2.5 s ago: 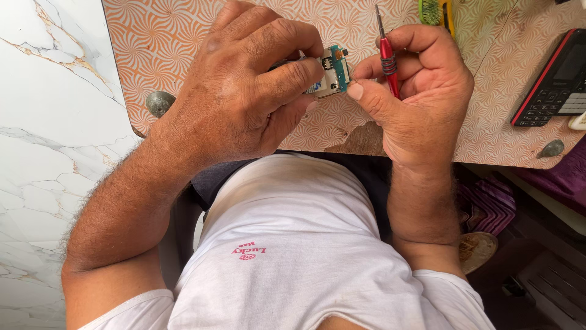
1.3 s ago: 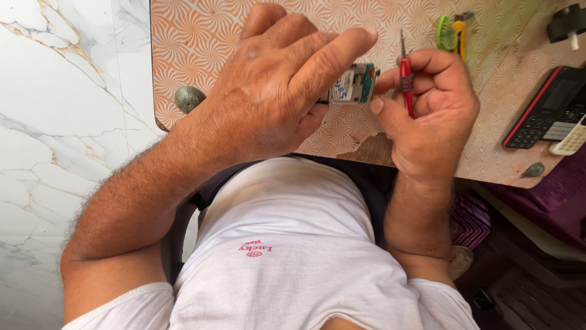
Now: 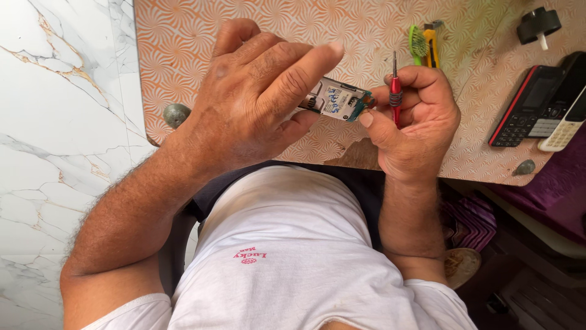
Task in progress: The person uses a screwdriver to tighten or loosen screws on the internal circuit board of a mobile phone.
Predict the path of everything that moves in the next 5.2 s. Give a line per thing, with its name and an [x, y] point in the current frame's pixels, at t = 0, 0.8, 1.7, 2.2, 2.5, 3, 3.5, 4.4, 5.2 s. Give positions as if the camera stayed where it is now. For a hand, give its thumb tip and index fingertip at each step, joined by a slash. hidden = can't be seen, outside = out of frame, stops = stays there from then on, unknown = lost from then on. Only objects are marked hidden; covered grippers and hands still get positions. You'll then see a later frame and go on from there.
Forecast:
mobile phone circuit board: [325, 96] [328, 102] [331, 106] [330, 104] [333, 99] [317, 98] [322, 100] [359, 65] [351, 69]
red precision screwdriver: [396, 91] [396, 93] [386, 92] [383, 89] [397, 88] [415, 96] [425, 96] [424, 113] [412, 117]
left hand: [302, 105]/[329, 50] [309, 123]/[328, 88] [306, 110]/[334, 91] [309, 118]/[336, 92] [306, 116]/[328, 87] [278, 107]/[323, 67] [289, 108]/[324, 71] [314, 104]/[303, 28] [334, 94]/[337, 47]
right hand: [364, 112]/[396, 83] [369, 115]/[399, 86] [358, 111]/[389, 83] [355, 107]/[384, 76] [383, 97]/[398, 78] [406, 109]/[431, 96] [408, 107]/[432, 88] [391, 117]/[403, 106] [378, 119]/[391, 108]

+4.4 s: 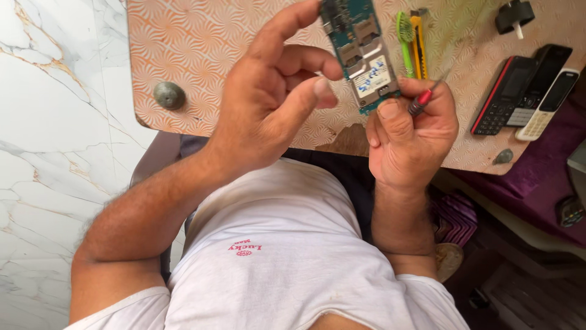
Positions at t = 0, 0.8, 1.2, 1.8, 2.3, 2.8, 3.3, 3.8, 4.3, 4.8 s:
mobile phone circuit board: [361, 50] [353, 54] [348, 54] [349, 52] [332, 57] [323, 75] [317, 73] [317, 67] stops
red precision screwdriver: [421, 101] [410, 104] [402, 85] [395, 80] [388, 82] [387, 74] [391, 120] [380, 110] [366, 98] [364, 96]
left hand: [317, 87]/[308, 10] [338, 77]/[342, 30] [339, 71]/[336, 31] [342, 81]/[335, 33] [324, 77]/[321, 41] [297, 100]/[320, 85] [289, 105]/[304, 83] [295, 104]/[313, 77] stops
right hand: [390, 105]/[401, 94] [378, 106]/[390, 96] [371, 100]/[386, 78] [353, 98]/[379, 72] [351, 105]/[374, 76] [361, 94]/[370, 58] [390, 123]/[404, 118] [375, 116]/[390, 109] [364, 105]/[372, 97] [369, 104]/[374, 95]

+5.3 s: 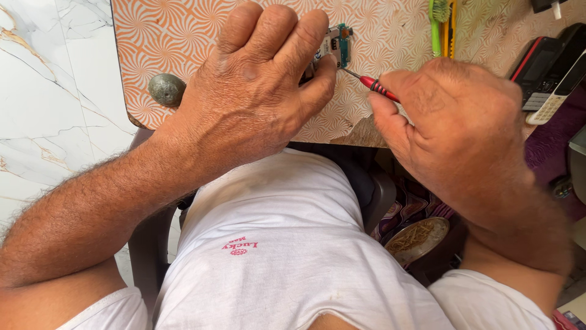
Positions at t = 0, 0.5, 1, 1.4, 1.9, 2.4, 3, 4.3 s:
mobile phone circuit board: [320, 52] [321, 51] [325, 46] [328, 49] [330, 56] [317, 66] [325, 56] [322, 49]
red precision screwdriver: [375, 86] [356, 78] [351, 80] [352, 76] [351, 81] [360, 91] [340, 78] [340, 77]
left hand: [293, 99]/[310, 63] [294, 101]/[308, 64] [292, 98]/[299, 59] [286, 97]/[297, 62] [305, 96]/[316, 67] [306, 95]/[323, 71] [302, 91]/[307, 63] [293, 92]/[297, 74]
right hand: [373, 101]/[389, 87] [374, 122]/[376, 114] [371, 116]/[374, 106] [385, 111]/[378, 99] [379, 109]/[386, 105] [372, 107]/[378, 86] [373, 107]/[379, 100] [369, 100]/[375, 93]

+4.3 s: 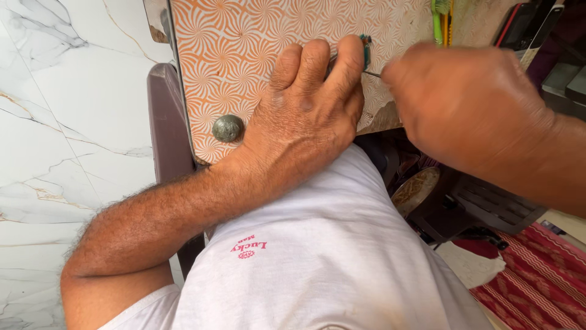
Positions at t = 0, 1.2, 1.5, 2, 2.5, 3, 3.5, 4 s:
mobile phone circuit board: [363, 53] [355, 59] [352, 69] [363, 100] [361, 99] [378, 111] [360, 100] [362, 106]
red precision screwdriver: [376, 75] [398, 86] [435, 91] [447, 62] [410, 71] [412, 61] [406, 66] [414, 72]
left hand: [336, 97]/[338, 79] [337, 92]/[344, 68] [340, 91]/[363, 71] [336, 106]/[404, 74] [348, 107]/[416, 92] [346, 112]/[431, 89] [340, 110]/[421, 85] [340, 112]/[422, 87]
right hand: [408, 95]/[413, 87] [394, 95]/[388, 72] [430, 95]/[430, 84] [427, 63]/[426, 65] [376, 90]/[396, 60] [404, 80]/[406, 68] [382, 83]/[391, 70] [385, 87]/[399, 70]

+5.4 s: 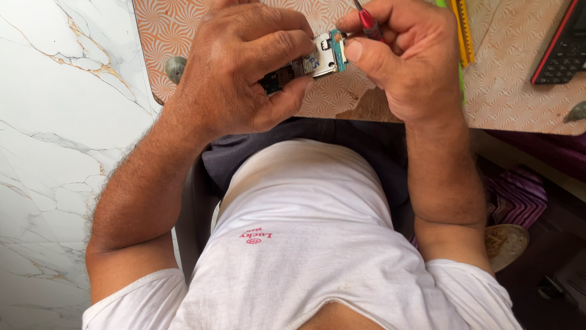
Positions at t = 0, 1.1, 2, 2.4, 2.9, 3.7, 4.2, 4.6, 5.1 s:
mobile phone circuit board: [302, 64] [301, 67] [296, 66] [291, 70] [291, 64] [310, 57] [294, 48] [306, 69] [284, 61]
red precision screwdriver: [368, 23] [367, 30] [367, 32] [364, 36] [361, 34] [370, 31] [373, 33] [399, 28] [401, 17]
left hand: [295, 80]/[304, 57] [302, 89]/[303, 61] [295, 89]/[293, 58] [297, 87]/[293, 55] [298, 81]/[306, 18] [300, 80]/[295, 60] [292, 76]/[303, 66] [306, 84]/[317, 66] [266, 35]/[287, 13]
right hand: [350, 43]/[347, 26] [346, 51]/[347, 33] [338, 64]/[343, 33] [334, 66]/[342, 38] [333, 63]/[338, 33] [345, 57]/[346, 26] [346, 63]/[352, 31] [374, 61]/[375, 21] [380, 53]/[382, 18]

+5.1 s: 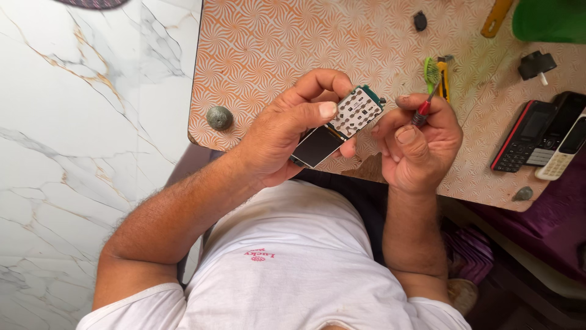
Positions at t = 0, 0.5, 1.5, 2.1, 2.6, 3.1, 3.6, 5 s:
mobile phone circuit board: [337, 127] [330, 116] [330, 118] [331, 119] [330, 103] [321, 76] [315, 76] [315, 77]
red precision screwdriver: [423, 111] [421, 112] [416, 115] [413, 115] [390, 125] [458, 112] [472, 115] [481, 114]
left hand: [330, 107]/[346, 92] [321, 90]/[342, 77] [322, 88]/[342, 79] [323, 92]/[342, 78] [316, 87]/[328, 70] [308, 58]/[312, 42] [297, 60]/[300, 39] [296, 59]/[302, 46]
right hand: [406, 133]/[406, 106] [401, 129]/[406, 105] [394, 130]/[402, 105] [392, 129]/[398, 104] [375, 126]/[380, 110] [432, 123]/[440, 102] [435, 118]/[467, 105] [442, 125]/[476, 104]

